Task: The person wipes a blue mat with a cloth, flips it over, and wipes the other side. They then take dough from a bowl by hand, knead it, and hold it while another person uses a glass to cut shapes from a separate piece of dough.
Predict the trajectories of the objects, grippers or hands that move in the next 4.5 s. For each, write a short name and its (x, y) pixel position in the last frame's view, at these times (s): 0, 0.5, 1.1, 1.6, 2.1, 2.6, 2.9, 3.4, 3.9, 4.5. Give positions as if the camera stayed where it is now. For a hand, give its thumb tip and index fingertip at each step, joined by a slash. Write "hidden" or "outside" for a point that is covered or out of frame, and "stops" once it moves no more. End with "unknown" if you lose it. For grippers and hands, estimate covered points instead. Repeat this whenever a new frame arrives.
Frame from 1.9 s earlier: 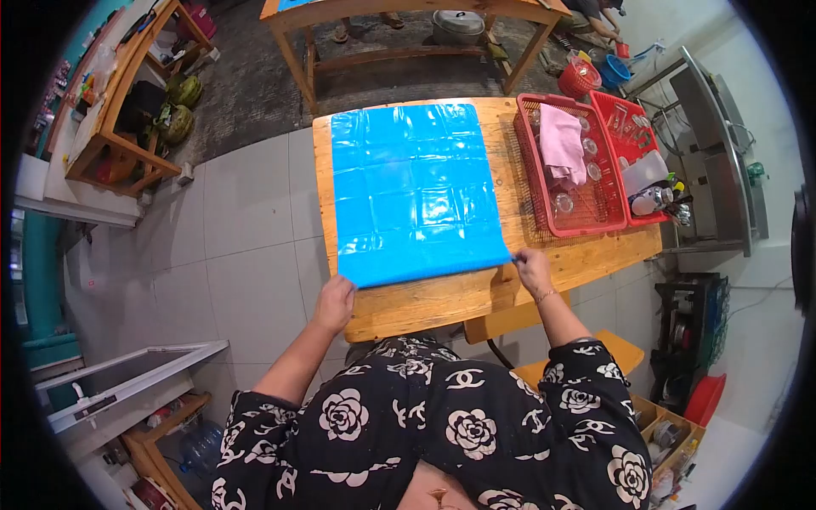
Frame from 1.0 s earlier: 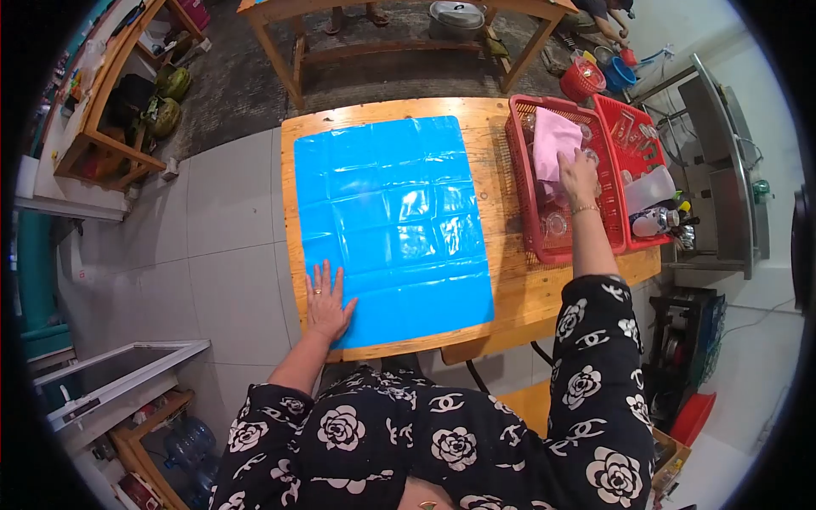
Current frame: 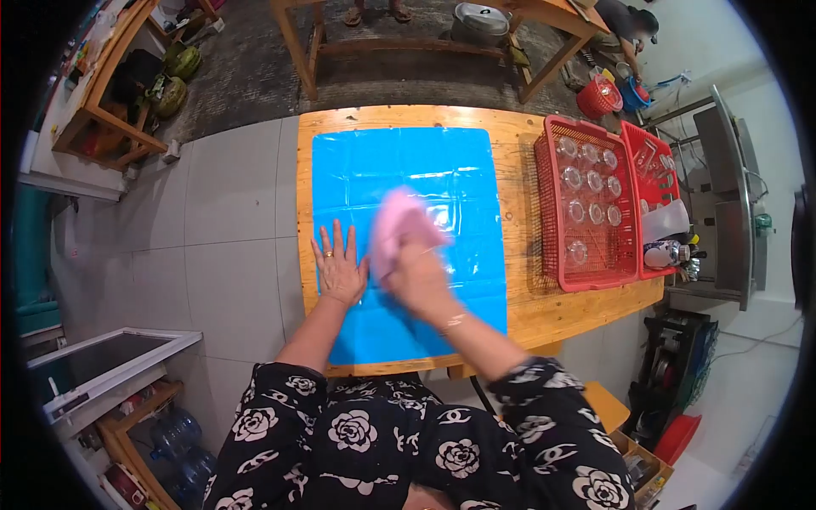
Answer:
pink cloth: (400, 227) (443, 207) (412, 160) (338, 169) (420, 130) (505, 165) (420, 197) (374, 264) (534, 322) (522, 324)
left hand: (367, 259)/(354, 229) (367, 256)/(348, 225) (372, 205)/(363, 177) (374, 211)/(366, 179) (373, 204)/(363, 171) (375, 201)/(362, 172) (369, 203)/(363, 175) (360, 206)/(355, 179) (367, 220)/(358, 191) (386, 292)/(374, 255)
right hand: (398, 268)/(398, 249) (455, 230)/(459, 217) (426, 176)/(426, 173) (347, 183)/(346, 177) (413, 159)/(416, 143) (485, 177)/(498, 165) (424, 236)/(428, 211) (368, 293)/(364, 281) (505, 339)/(522, 330) (514, 346)/(525, 344)

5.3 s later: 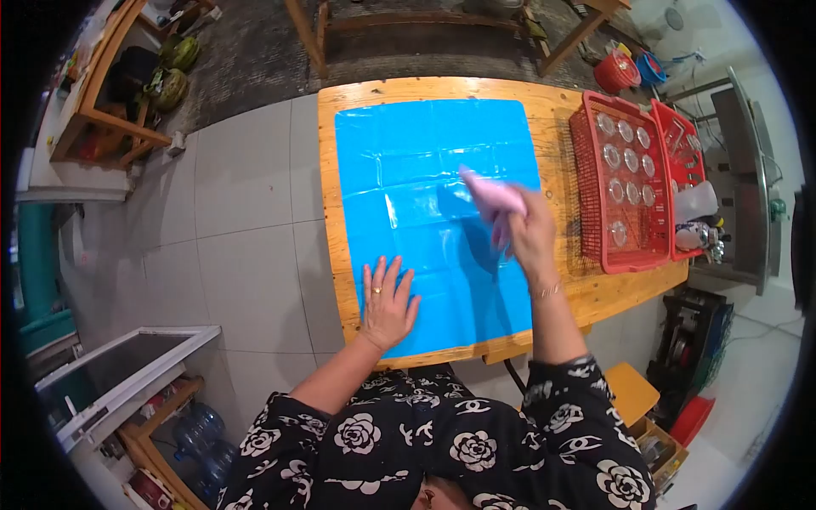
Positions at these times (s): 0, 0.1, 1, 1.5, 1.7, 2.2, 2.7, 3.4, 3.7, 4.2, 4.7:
blue silicone baking mat: (440, 219) (440, 219) (442, 219) (435, 228) (431, 194) outside (419, 164) (420, 174) (438, 214) (448, 233) (448, 233)
pink cloth: (493, 204) (466, 127) (508, 287) (499, 173) (535, 145) (686, 132) (532, 262) (547, 283) (555, 325) (567, 261) (533, 184)
left hand: (413, 290)/(406, 271) (389, 252)/(382, 234) (359, 135)/(336, 106) (356, 143)/(351, 134) (328, 99)/(328, 97) (121, 50)/(127, 17) (339, 289)/(341, 289) (338, 307)/(339, 307) (357, 349)/(358, 349) (389, 260)/(385, 234) (390, 204)/(379, 171)
right hand: (511, 210)/(508, 188) (494, 152)/(485, 126) (506, 252)/(522, 268) (485, 135)/(495, 116) (528, 101)/(532, 99) (729, 108)/(717, 83) (529, 271)/(532, 259) (510, 278)/(510, 275) (520, 321)/(521, 319) (542, 284)/(546, 246) (533, 198)/(532, 183)

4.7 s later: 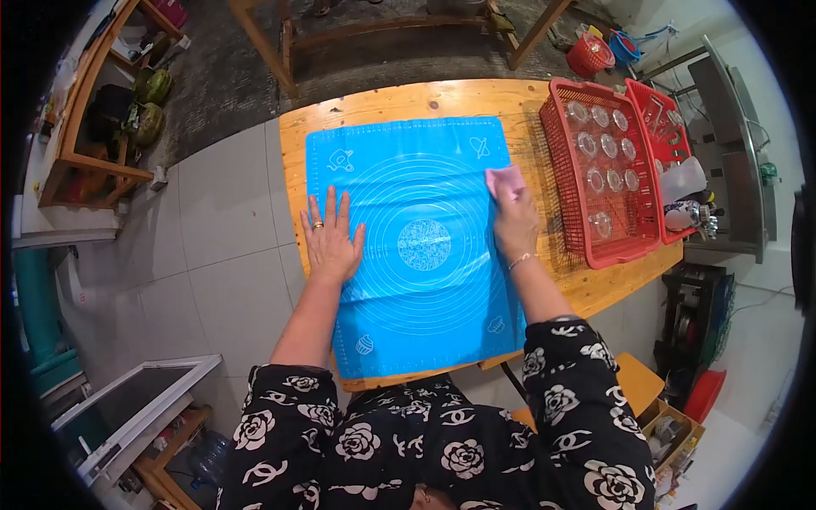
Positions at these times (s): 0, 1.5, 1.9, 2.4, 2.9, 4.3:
blue silicone baking mat: (422, 245) (419, 242) (419, 245) (404, 231) stops
pink cloth: (505, 185) (491, 114) (455, 145) (420, 150) (422, 137) (509, 82)
left hand: (358, 224)/(344, 193) (320, 136)/(315, 116) (314, 138)/(307, 137) (306, 131)/(291, 116) (351, 233)/(329, 205) (338, 180)/(319, 151)
right hand: (506, 200)/(503, 185) (491, 129)/(494, 113) (463, 157)/(463, 139) (425, 170)/(423, 147) (408, 154)/(405, 135) (498, 77)/(499, 67)

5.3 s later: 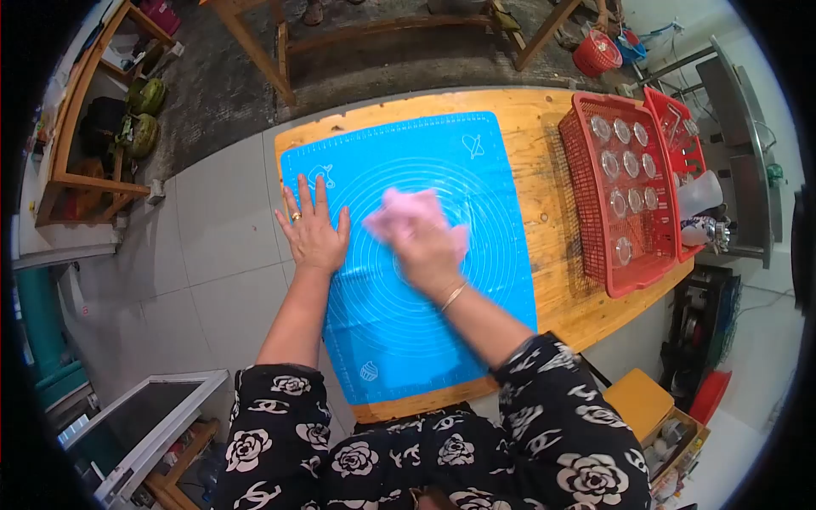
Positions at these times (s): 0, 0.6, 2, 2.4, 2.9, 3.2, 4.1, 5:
pink cloth: (411, 219) (400, 266) (433, 320) (408, 409) (409, 411) (392, 331) (485, 253) (448, 151)
left hand: (341, 209)/(317, 177) (343, 208)/(317, 177) (384, 271)/(375, 239) (382, 266)/(371, 231) (367, 248)/(353, 211) (369, 292)/(357, 261) (377, 277)/(363, 243) (381, 278)/(364, 242)
right hand: (398, 233)/(390, 217) (393, 290)/(384, 272) (400, 339)/(388, 314) (423, 424)/(410, 411) (383, 439)/(373, 429) (383, 359)/(382, 341) (484, 273)/(478, 257) (426, 164)/(416, 139)

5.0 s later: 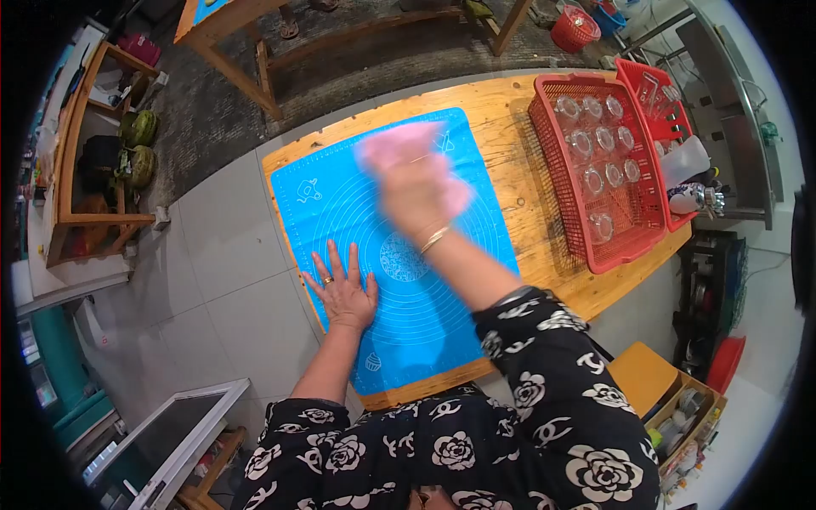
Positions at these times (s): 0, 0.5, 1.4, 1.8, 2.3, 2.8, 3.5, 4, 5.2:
pink cloth: (411, 156) (479, 82) (343, 205) (504, 88) (469, 200) (441, 316) (432, 283) (412, 362) (584, 291)
left hand: (370, 276)/(351, 245) (370, 276)/(351, 244) (371, 279)/(352, 249) (370, 276)/(350, 245) (369, 275)/(351, 243) (369, 273)/(351, 242) (388, 369)/(369, 340) (377, 373)/(358, 345) (346, 435)/(328, 422)
right hand: (392, 170)/(380, 150) (465, 88)/(471, 84) (323, 236)/(311, 225) (483, 90)/(484, 86) (479, 210)/(481, 209) (449, 335)/(442, 322) (435, 295)/(435, 280) (399, 389)/(391, 369) (543, 332)/(542, 319)

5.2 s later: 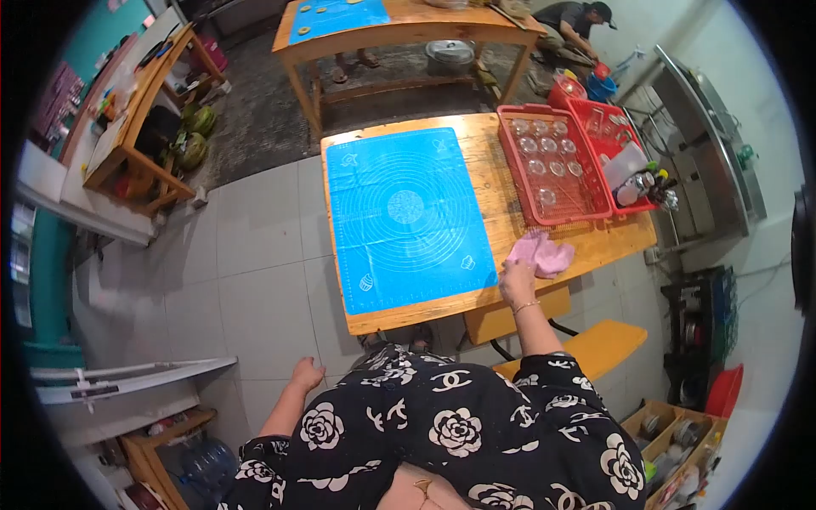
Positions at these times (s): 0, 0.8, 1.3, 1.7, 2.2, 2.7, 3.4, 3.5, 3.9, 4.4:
left hand: (324, 368)/(309, 358) (260, 389)/(256, 388) (227, 380)/(227, 382) (213, 333)/(214, 338) (222, 253)/(220, 259) (196, 252)/(195, 255) (208, 235)/(205, 241) (212, 237)/(209, 244) stops
right hand: (504, 275)/(503, 267) (376, 303)/(374, 285) (374, 311)/(374, 287) (354, 280)/(362, 276) (346, 214)/(357, 213) (324, 246)/(348, 218) (337, 241)/(351, 234) (341, 242)/(354, 236) (348, 228)/(361, 224) (345, 223)/(358, 218)

